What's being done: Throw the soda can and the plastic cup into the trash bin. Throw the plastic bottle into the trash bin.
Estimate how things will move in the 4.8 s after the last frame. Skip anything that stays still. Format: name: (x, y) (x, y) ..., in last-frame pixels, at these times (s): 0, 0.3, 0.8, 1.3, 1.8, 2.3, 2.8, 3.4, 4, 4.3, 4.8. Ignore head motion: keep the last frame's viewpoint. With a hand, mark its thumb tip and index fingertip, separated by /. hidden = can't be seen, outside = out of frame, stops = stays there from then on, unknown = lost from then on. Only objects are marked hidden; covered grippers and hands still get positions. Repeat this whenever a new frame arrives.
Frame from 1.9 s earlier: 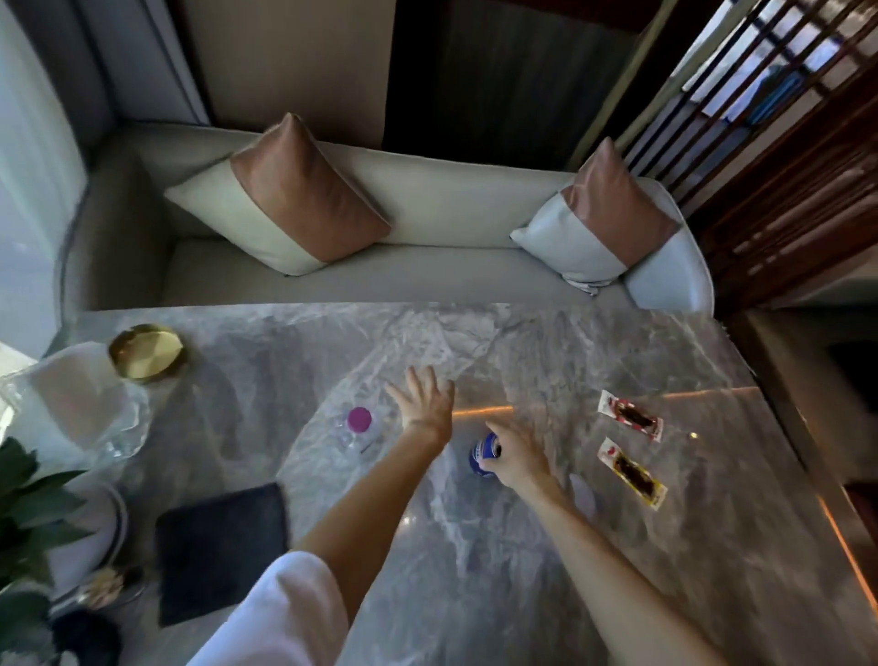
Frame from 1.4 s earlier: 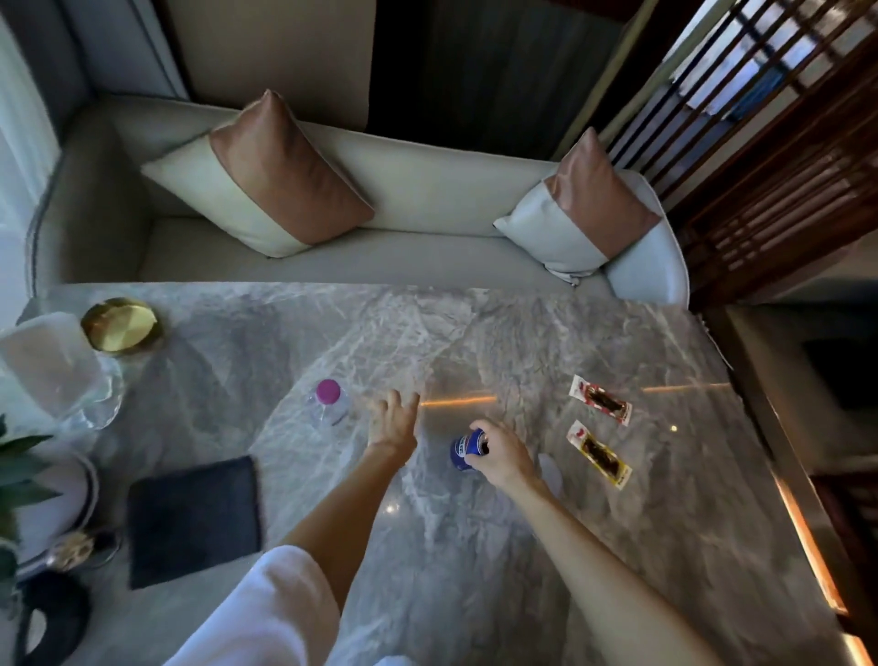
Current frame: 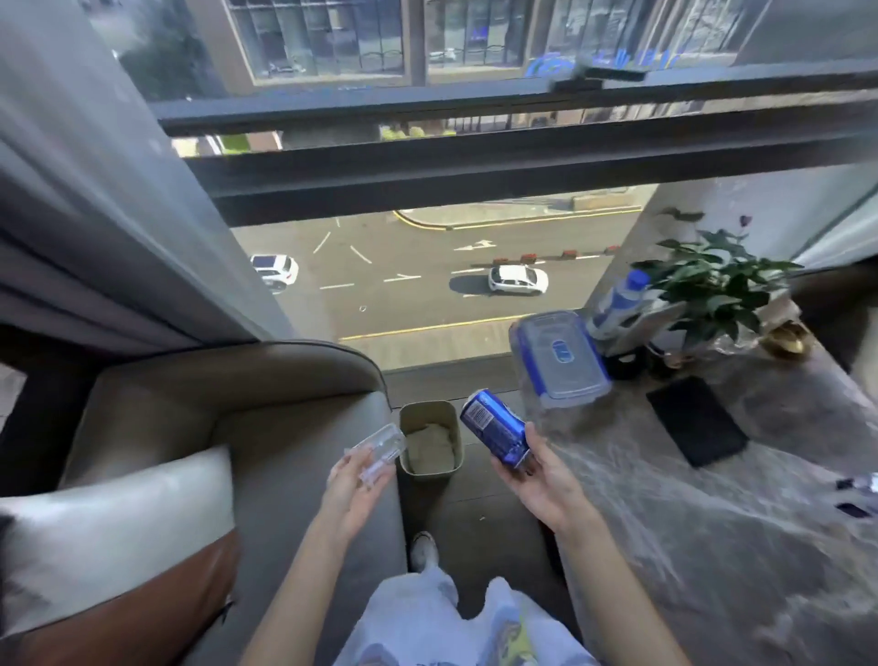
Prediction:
blue Pepsi soda can: (497, 427) (460, 407) (450, 444) (441, 445) (436, 453) stops
clear plastic cup: (379, 450) (378, 422) (416, 443) (419, 447) hidden hidden hidden hidden hidden hidden hidden
clear plastic bottle with purple cap: (859, 497) (859, 497) (859, 497) (859, 497) (859, 497) (859, 497) (859, 497) (859, 497) (860, 507) (849, 512) (868, 602)
left hand: (371, 450)/(367, 448) (376, 420)/(370, 421) (417, 436)/(421, 446) (427, 433)/(411, 444) (421, 447)/(414, 441) (435, 433)/(424, 420) (700, 553)/(685, 516) outside outside outside (866, 518)/(868, 532)
right hand: (527, 427)/(509, 429) (467, 397)/(463, 400) (448, 431)/(447, 436) (428, 446)/(440, 430) (433, 440)/(439, 429) (462, 445)/(469, 427) (778, 654)/(798, 641) outside (851, 516)/outside (842, 515)/(865, 520) outside

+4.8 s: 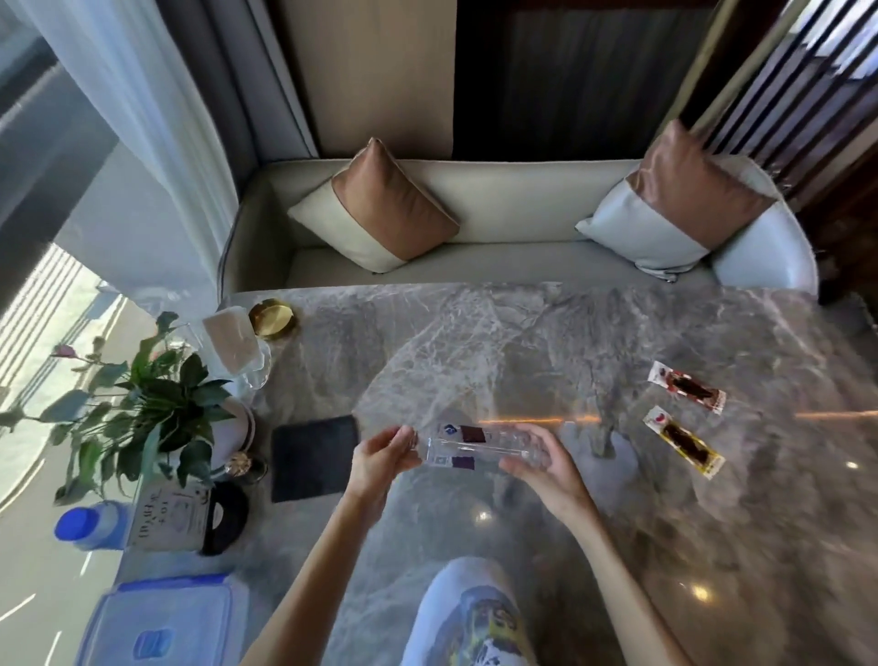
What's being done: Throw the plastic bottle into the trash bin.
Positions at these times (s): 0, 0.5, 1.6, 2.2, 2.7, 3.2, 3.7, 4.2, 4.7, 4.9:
clear plastic bottle with purple cap: (473, 446) (644, 529) outside outside outside outside outside outside hidden hidden
left hand: (409, 431)/(419, 437) (563, 504)/(574, 512) outside outside outside outside outside outside outside outside
right hand: (499, 463)/(511, 430) (704, 547)/(689, 501) outside outside outside outside outside outside outside outside/(376, 654)

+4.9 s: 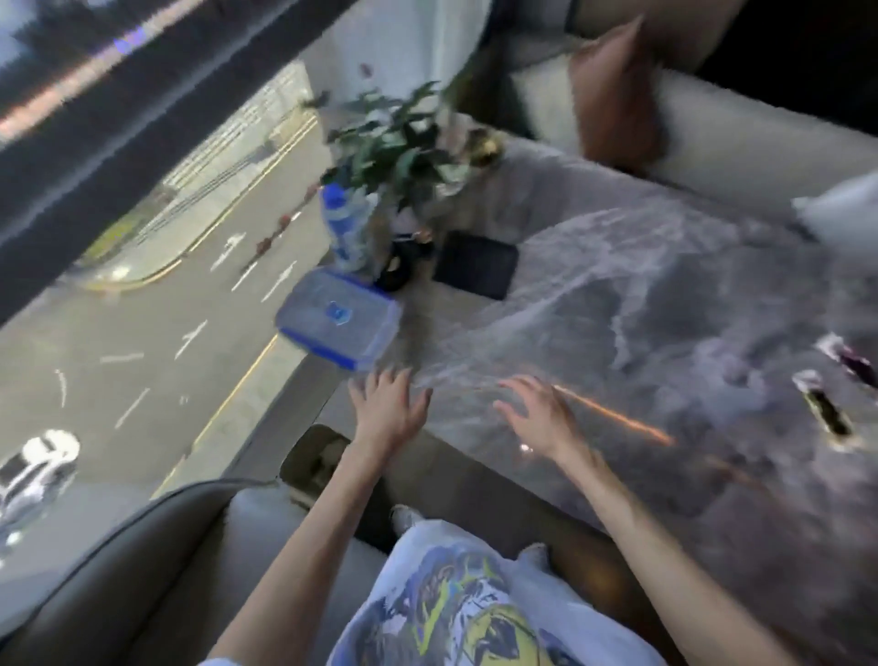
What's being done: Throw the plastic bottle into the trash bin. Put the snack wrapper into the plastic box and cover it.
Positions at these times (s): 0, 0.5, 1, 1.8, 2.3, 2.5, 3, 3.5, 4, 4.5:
yellow snack wrapper: (827, 409) (827, 409) (827, 409) (840, 412) (839, 395) (865, 370) (863, 372) outside (840, 408) (603, 411)
red snack wrapper: (849, 360) (849, 360) (849, 360) (849, 360) (849, 360) (849, 360) (847, 382) (869, 392) hidden hidden
left hand: (429, 386)/(413, 369) (729, 439)/(711, 412) (786, 398)/(771, 377) (830, 387)/(839, 381) (817, 372)/(817, 360) (849, 345)/(840, 339) (840, 342)/(844, 333) (853, 371)/(864, 371) (801, 382)/(790, 374) (573, 385)/(569, 381)
right hand: (497, 405)/(499, 387) outside outside (846, 426)/(861, 425) (869, 415)/(874, 413) outside outside outside (873, 430)/(865, 414) (624, 429)/(623, 419)

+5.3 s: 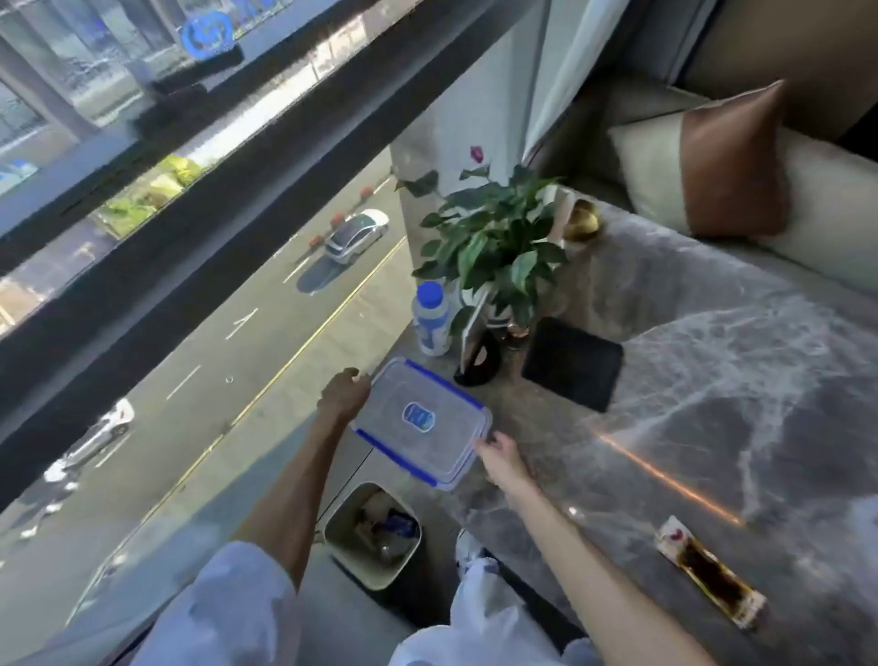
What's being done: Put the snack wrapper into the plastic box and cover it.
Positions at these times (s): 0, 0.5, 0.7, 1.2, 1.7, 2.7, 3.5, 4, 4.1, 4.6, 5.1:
yellow snack wrapper: (709, 573) (709, 573) (709, 573) (709, 573) (709, 573) (709, 573) (709, 573) (709, 573) (709, 573) (712, 576) (689, 586)
clear plastic box with blue latches: (420, 424) (616, 512) outside outside outside outside outside outside outside outside outside
clear box lid with blue label: (418, 417) (616, 504) (877, 662) outside outside outside outside outside outside outside outside
left hand: (367, 378)/(359, 378) (548, 473)/(535, 465) (796, 611)/(761, 587) outside outside outside outside outside outside (704, 554)/(685, 550) (683, 553)/(672, 555)
right hand: (470, 441)/(480, 439) (674, 534)/(674, 520) outside outside outside outside outside outside outside (830, 631)/(821, 606) (753, 620)/(764, 608)

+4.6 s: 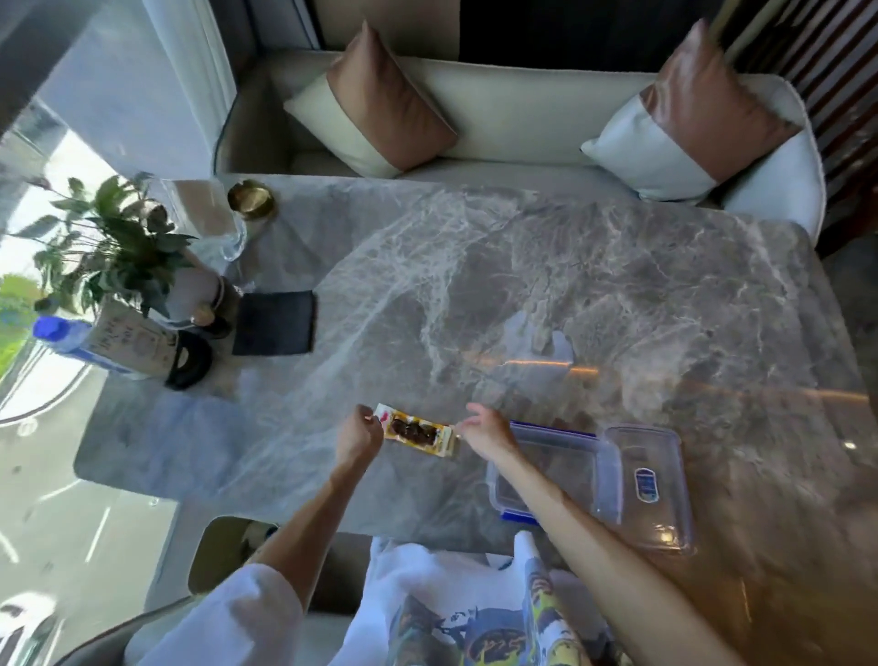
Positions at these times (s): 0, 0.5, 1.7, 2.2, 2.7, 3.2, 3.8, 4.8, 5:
yellow snack wrapper: (414, 431) (417, 446) (554, 466) (562, 475) stops
clear box lid with blue label: (646, 486) (646, 486) (646, 486) (646, 486) (648, 490) (713, 456) (552, 458) (551, 472) (551, 474)
left hand: (375, 421)/(371, 425) (381, 427)/(378, 433) (533, 460)/(535, 470) (550, 465)/(541, 468) (645, 452)/(646, 420) (680, 411)/(674, 393) (508, 455)/(496, 457) (504, 468)/(496, 451) (502, 469)/(493, 452)
right hand: (460, 425)/(468, 410) (434, 447)/(450, 433) (598, 476)/(587, 456) (595, 470)/(589, 448) (685, 562)/(682, 549) (754, 530)/(776, 499) (614, 473)/(621, 453) (614, 490)/(621, 470) (613, 493)/(619, 474)

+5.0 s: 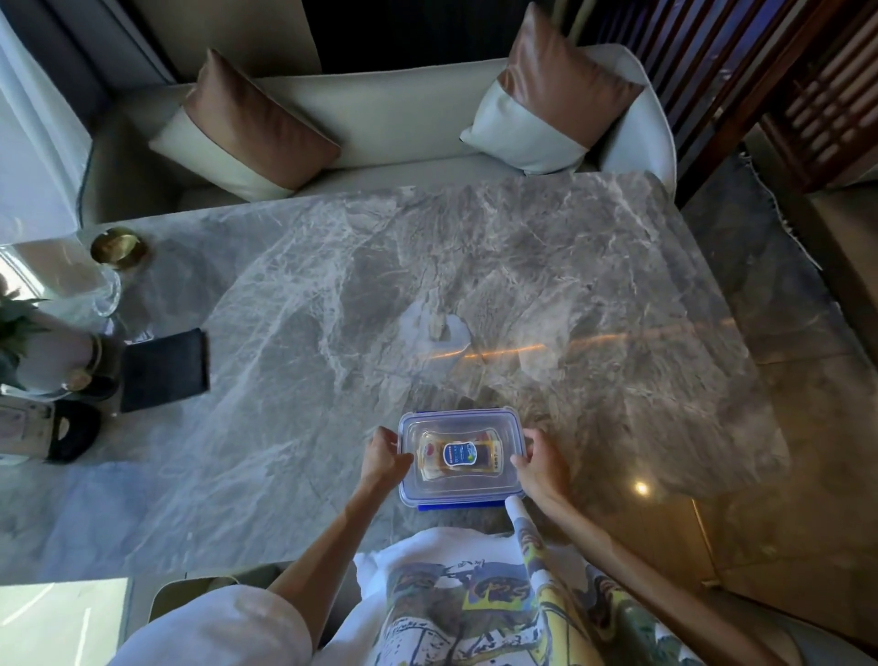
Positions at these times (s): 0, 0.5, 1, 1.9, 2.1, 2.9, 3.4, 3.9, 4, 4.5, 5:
yellow snack wrapper: (460, 455) (460, 455) (460, 455) (460, 455) (460, 455) (459, 450) (334, 462) (40, 535) (5, 538) (3, 528) outside
clear plastic box with blue latches: (461, 461) (461, 461) (461, 461) (461, 461) (461, 461) (463, 452) (336, 463) (47, 536) (12, 539) (10, 528) outside
clear box lid with blue label: (461, 453) (460, 455) (461, 454) (462, 453) (462, 451) (459, 449) (325, 460) (29, 536) outside outside outside
left hand: (406, 460)/(397, 446) (462, 423)/(462, 402) (463, 420)/(466, 402) (455, 512)/(453, 444) (454, 510)/(453, 444) (414, 464)/(395, 455) (276, 493)/(279, 491) outside outside outside outside
right hand: (514, 456)/(519, 437) (517, 459)/(501, 413) (513, 455)/(500, 412) (490, 489)/(500, 421) (490, 516)/(469, 453) (510, 447)/(512, 445) (371, 465)/(388, 453) (77, 536)/(116, 517) (44, 538)/(82, 519) (37, 522)/(82, 473) (43, 545)/(36, 500)

